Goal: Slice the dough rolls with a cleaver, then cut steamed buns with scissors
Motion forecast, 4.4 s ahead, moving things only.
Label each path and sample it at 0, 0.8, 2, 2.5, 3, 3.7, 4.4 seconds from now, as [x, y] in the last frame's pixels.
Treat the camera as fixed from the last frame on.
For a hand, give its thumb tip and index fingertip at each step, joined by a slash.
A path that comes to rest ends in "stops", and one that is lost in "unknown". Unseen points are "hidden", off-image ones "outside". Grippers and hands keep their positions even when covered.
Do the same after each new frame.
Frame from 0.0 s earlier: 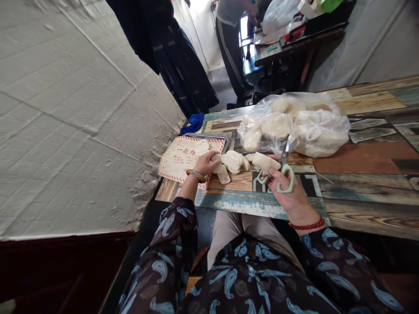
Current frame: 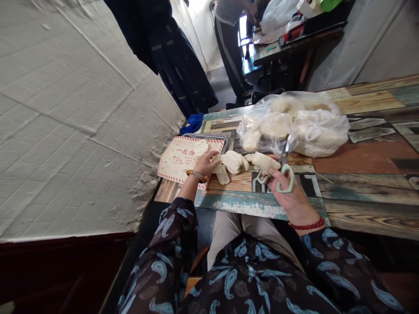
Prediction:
green-handled scissors: [283, 167] [285, 164] [249, 176] [268, 240] [243, 206] [240, 200] [242, 198]
partly cut steamed bun: [265, 163] [270, 157] [214, 175] [207, 178] [202, 181] [204, 179] [206, 177]
left hand: [220, 160]/[221, 154] [236, 159]/[236, 158] [211, 181]/[213, 175] [203, 183]/[208, 174] [199, 186]/[201, 179] [201, 184]/[200, 177] [205, 182]/[205, 175]
right hand: [270, 170]/[271, 160] [275, 165]/[275, 156] [233, 189]/[241, 167] [254, 255]/[256, 221] [240, 223]/[237, 194] [235, 220]/[233, 190] [236, 212]/[233, 191]

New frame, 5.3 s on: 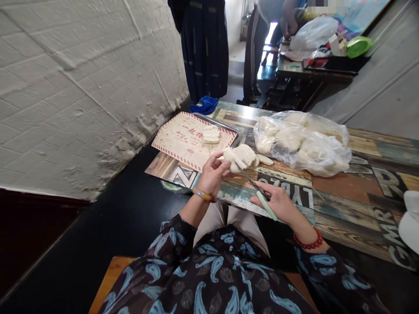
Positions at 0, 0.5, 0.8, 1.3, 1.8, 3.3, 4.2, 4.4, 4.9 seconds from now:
green-handled scissors: [258, 192] [257, 191] [253, 186] [251, 185] [249, 180] [252, 175] [250, 190] [249, 189] [248, 187]
left hand: [233, 162]/[226, 154] [231, 161]/[223, 156] [237, 166]/[230, 160] [236, 164]/[226, 158] [235, 162]/[231, 160] [226, 154]/[222, 150] [231, 162]/[227, 152] stops
right hand: [250, 198]/[248, 183] [251, 202]/[250, 183] [247, 197]/[245, 178] [245, 195]/[243, 180] [240, 189]/[239, 176] [243, 181]/[242, 174] [243, 198]/[242, 181] [243, 198]/[242, 181] [240, 195]/[239, 179]

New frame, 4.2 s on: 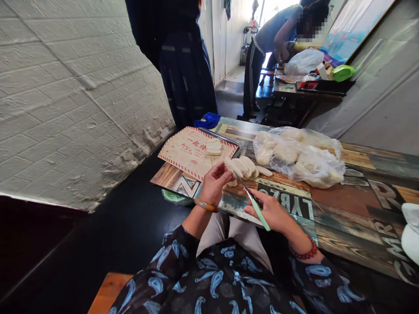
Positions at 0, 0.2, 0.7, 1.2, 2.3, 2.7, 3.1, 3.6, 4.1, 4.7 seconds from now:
green-handled scissors: [252, 200] [251, 198] [250, 197] [250, 194] [249, 189] [248, 188] [249, 186] [250, 186] [248, 184] [243, 181]
right hand: [245, 207]/[244, 190] [245, 207]/[244, 191] [242, 204]/[241, 189] [242, 201]/[240, 191] [239, 196]/[237, 185] [239, 193]/[239, 187] [240, 190]/[239, 190] [243, 194]/[242, 189] [237, 189]/[239, 192] [232, 185]/[235, 188]

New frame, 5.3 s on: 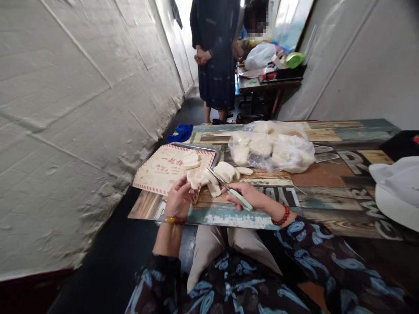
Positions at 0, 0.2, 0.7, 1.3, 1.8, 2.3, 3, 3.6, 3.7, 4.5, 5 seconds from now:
green-handled scissors: [230, 190] [254, 174] [300, 152] [322, 141] [318, 141] [309, 143] [279, 152] [283, 133] [276, 134] [281, 140] [278, 141]
partly cut steamed bun: [196, 178] [213, 157] hidden hidden hidden hidden hidden hidden hidden hidden hidden
round white steamed bun: hidden hidden hidden [275, 146] [275, 146] [273, 142] [273, 140] [270, 139] [269, 140] [270, 140] [271, 148]
open clear plastic bag of buns: [255, 145] [255, 145] [255, 145] [260, 138] [259, 139] [260, 137] [266, 136] stops
left hand: [196, 182]/[192, 174] [213, 160]/[211, 152] [265, 138]/[268, 134] [261, 148]/[260, 145] [268, 149]/[267, 149] [261, 147]/[267, 142] [266, 150]/[265, 141] [267, 151]/[262, 141] [266, 152]/[261, 143] [265, 151]/[259, 141] [257, 162]/[258, 148]
right hand: [223, 199]/[224, 196] [251, 182]/[240, 178] [312, 159]/[281, 155] [329, 142]/[305, 138] [320, 141]/[302, 138] [311, 142]/[293, 141] [273, 152]/[270, 148] [276, 141]/[278, 126] [275, 139]/[274, 127] [278, 146]/[278, 136] [278, 147]/[276, 139]

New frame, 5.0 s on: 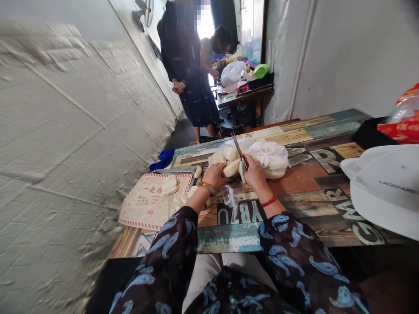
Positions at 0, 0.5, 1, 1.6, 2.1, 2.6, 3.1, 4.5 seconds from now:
green-handled scissors: [241, 158] [248, 158] [237, 165] [241, 162] [246, 160] [243, 161] [256, 156] [208, 222]
round white steamed bun: [231, 168] [237, 166] [232, 167] [231, 167] [234, 165] [233, 165] [235, 168] [113, 271]
left hand: [229, 181]/[228, 167] [231, 175]/[232, 168] [237, 172]/[233, 160] [236, 172]/[237, 165] [234, 172]/[237, 167] [233, 168]/[235, 169] [228, 170]/[228, 159] [135, 266]/[151, 239]
right hand: [241, 164]/[240, 156] [245, 164]/[245, 155] [241, 170]/[236, 156] [239, 170]/[239, 155] [239, 166]/[244, 155] [238, 167]/[243, 157] [246, 163]/[240, 155] [203, 228]/[206, 220]

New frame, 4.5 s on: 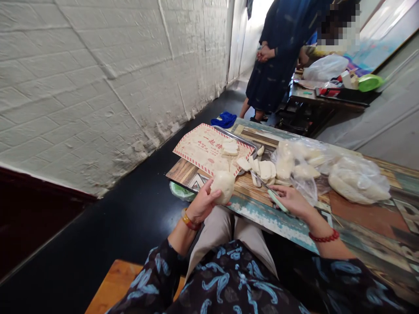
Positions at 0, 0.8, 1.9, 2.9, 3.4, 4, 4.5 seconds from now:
green-handled scissors: [271, 194] [271, 192] [281, 193] [280, 192] [279, 194] [278, 192] [273, 192]
round white steamed bun: [223, 186] [240, 173] [258, 172] [258, 174] [261, 177] [258, 175] [251, 179]
left hand: [222, 192]/[225, 178] [240, 175]/[238, 166] [261, 173]/[255, 164] [264, 173]/[262, 168] [270, 175]/[269, 171] [269, 173]/[267, 173] [262, 178]/[259, 178]
right hand: [267, 197]/[265, 191] [269, 208]/[263, 184] [280, 213]/[269, 181] [279, 202]/[272, 188] [276, 201]/[268, 185] [275, 198]/[265, 189] [268, 195]/[263, 198]

